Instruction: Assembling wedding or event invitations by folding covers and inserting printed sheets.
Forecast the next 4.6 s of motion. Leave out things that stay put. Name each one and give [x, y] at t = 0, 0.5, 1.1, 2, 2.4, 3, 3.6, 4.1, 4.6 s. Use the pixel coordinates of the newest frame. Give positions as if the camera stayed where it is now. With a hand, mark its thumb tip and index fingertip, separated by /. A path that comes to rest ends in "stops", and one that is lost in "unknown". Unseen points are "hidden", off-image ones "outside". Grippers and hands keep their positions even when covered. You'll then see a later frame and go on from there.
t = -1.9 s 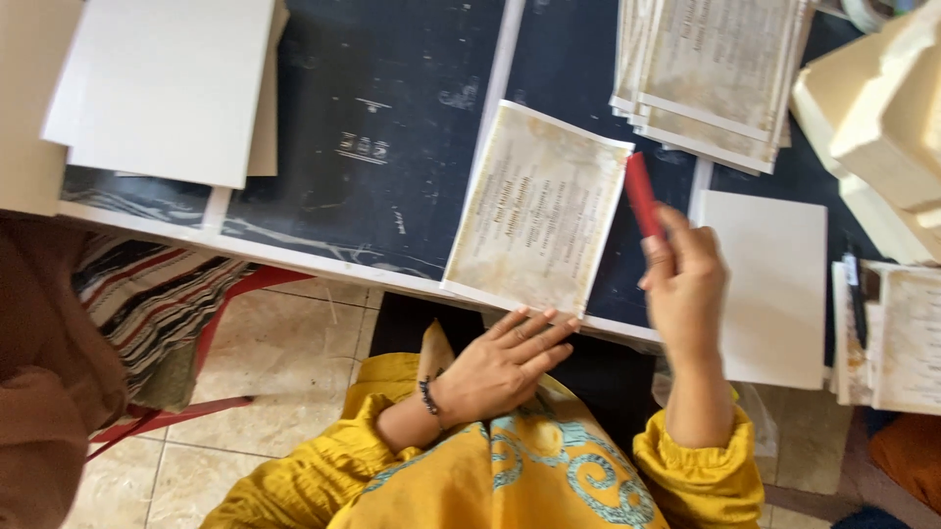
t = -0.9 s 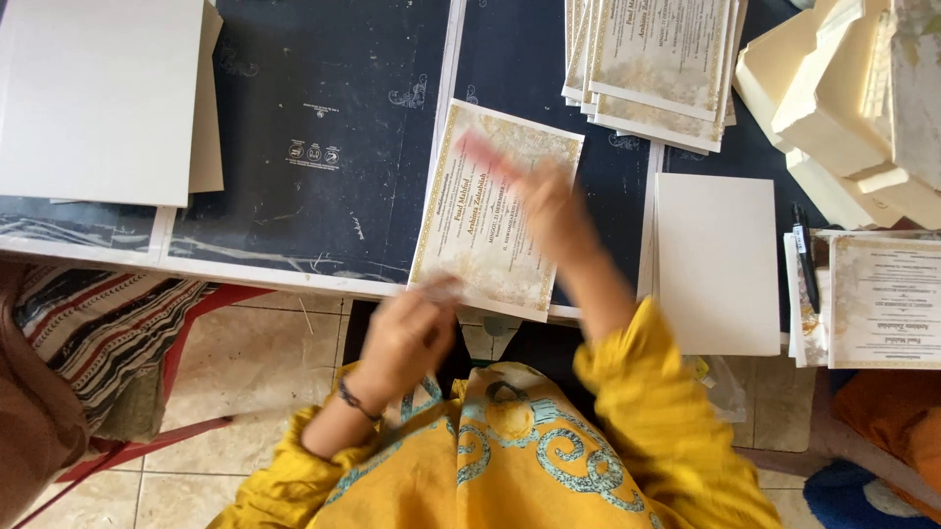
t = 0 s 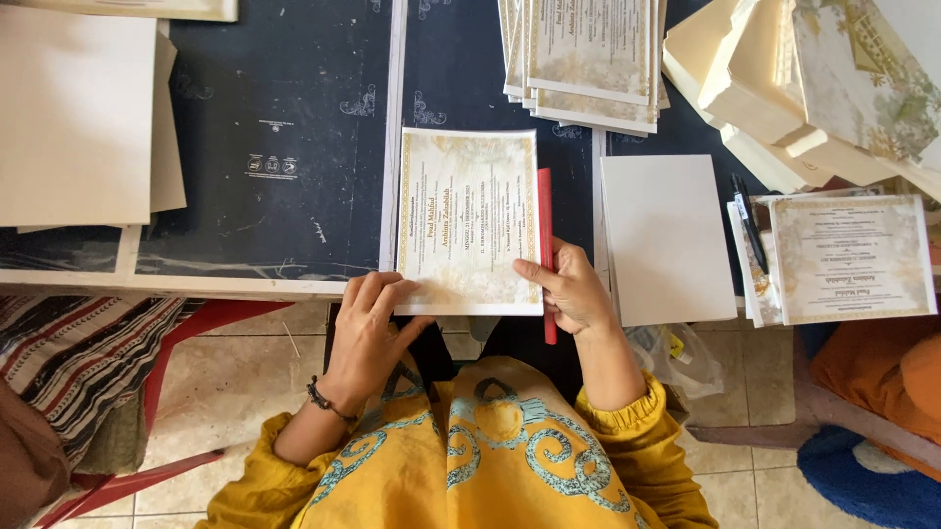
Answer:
red creasing stick: [547, 256] [769, 351] [733, 358] [588, 252] [577, 280] [560, 213] [586, 156] [582, 212] [539, 255]
folded printed invitation cover: [469, 222] [771, 290] [745, 322] [431, 203] [431, 203] [464, 177] [587, 27] stops
folded printed invitation cover: hidden hidden hidden hidden hidden outside outside outside [437, 206]
left hand: [432, 318]/[415, 285] [375, 276]/[375, 268] [427, 283]/[433, 271] [579, 262]/[570, 181] [483, 246]/[476, 199] [361, 199]/[351, 175] outside outside [458, 239]/[455, 233]
right hand: [524, 252]/[533, 252] [737, 291]/[774, 276] [670, 331]/[693, 324] [577, 240]/[558, 238] [547, 273]/[547, 262] [528, 228]/[542, 208] [563, 178]/[573, 166] [568, 196]/[544, 198] [526, 243]/[513, 245]

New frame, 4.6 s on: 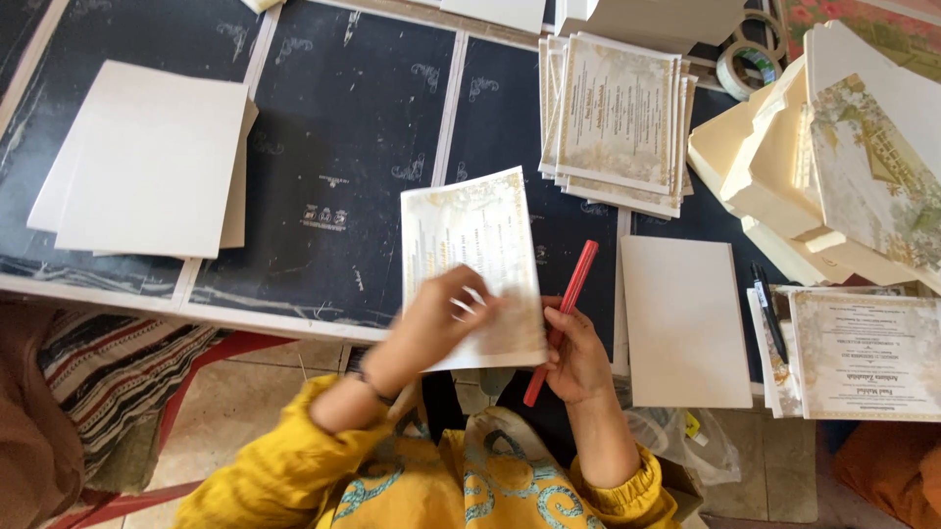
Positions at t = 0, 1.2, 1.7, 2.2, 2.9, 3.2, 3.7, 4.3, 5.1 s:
red creasing stick: [562, 322] [598, 310] [766, 338] [822, 339] [609, 314] [603, 310] [586, 299] [584, 297] [569, 309]
folded printed invitation cover: [472, 270] [458, 272] [451, 274] [451, 273] [456, 277] [455, 273] [451, 271] [451, 273] [493, 268]
white insert board: [685, 320] [685, 320] [686, 323] [713, 318] [519, 279] [515, 277] [514, 278] [512, 281] hidden
left hand: [488, 302]/[485, 295] [316, 295]/[309, 299] [295, 287]/[291, 278] [344, 283]/[344, 266] [440, 336]/[444, 308] [440, 337]/[444, 308] [439, 336]/[446, 314] [405, 394]/[408, 355] [496, 373]/[516, 336]
right hand: [550, 309]/[537, 310] [579, 335]/[587, 321] [712, 342]/[748, 352] [752, 345]/[792, 360] [570, 312]/[589, 301] [566, 309]/[584, 298] [555, 315]/[575, 304] [556, 318]/[576, 306] [536, 336]/[569, 302]

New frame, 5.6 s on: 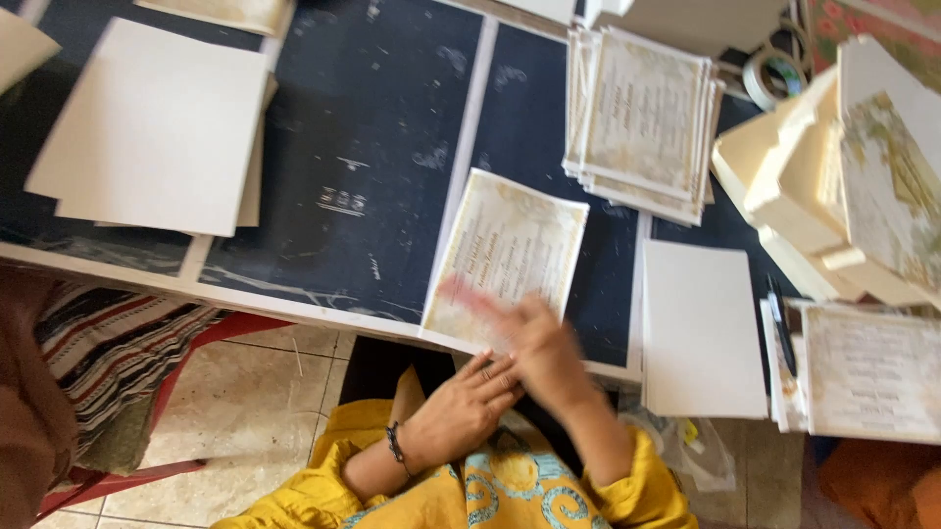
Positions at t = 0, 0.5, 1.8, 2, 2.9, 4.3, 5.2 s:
red creasing stick: [493, 309] [454, 252] [691, 297] [765, 226] [599, 294] [561, 313] [786, 343]
folded printed invitation cover: [506, 264] [505, 276] [599, 227] [656, 160] [652, 117] stops
folded printed invitation cover: hidden outside outside outside outside [474, 262] [460, 258]
left hand: [500, 409]/[525, 389] [498, 409]/[509, 405] [474, 327]/[456, 288] [458, 276]/[438, 215] [409, 1]/outside [467, 310]/[462, 303] [284, 286]/[286, 278]
right hand: [506, 323]/[473, 291] [484, 254]/[445, 235] [642, 291]/[669, 289] [718, 213]/[728, 222] [583, 302]/[595, 302] [536, 346]/[541, 325] [733, 343]/[771, 357]

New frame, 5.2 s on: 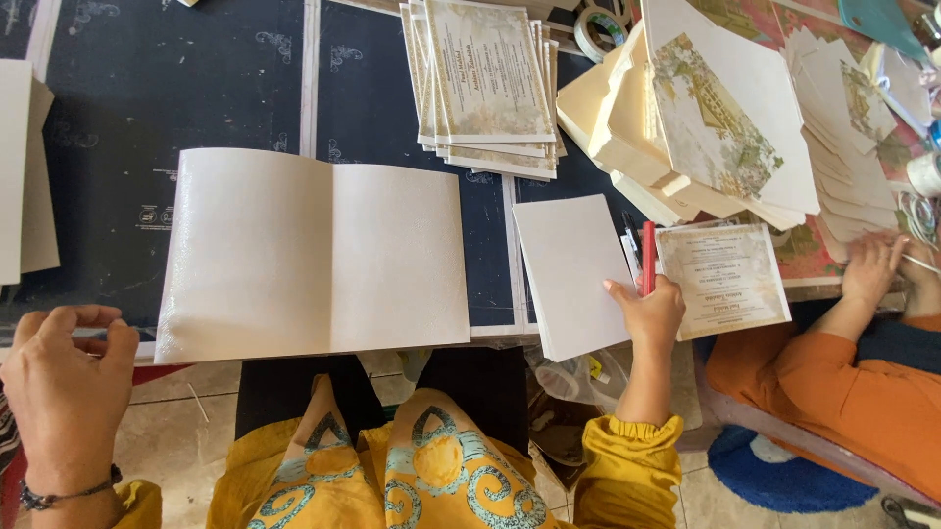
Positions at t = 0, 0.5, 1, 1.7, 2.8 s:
red creasing stick: [648, 269] [640, 268] [680, 259] [498, 268] [473, 254]
white insert board: [579, 276] [579, 276] [604, 270] [402, 250] [394, 252]
left hand: [116, 330]/[118, 321] [135, 308]/[138, 309] [198, 301]/[194, 291] [327, 326]/[327, 304] [329, 327]/[332, 308]
right hand: [607, 280]/[640, 285] [597, 286]/[634, 281] [629, 284]/[674, 286] [461, 278]/[476, 259] [445, 283]/[465, 269]

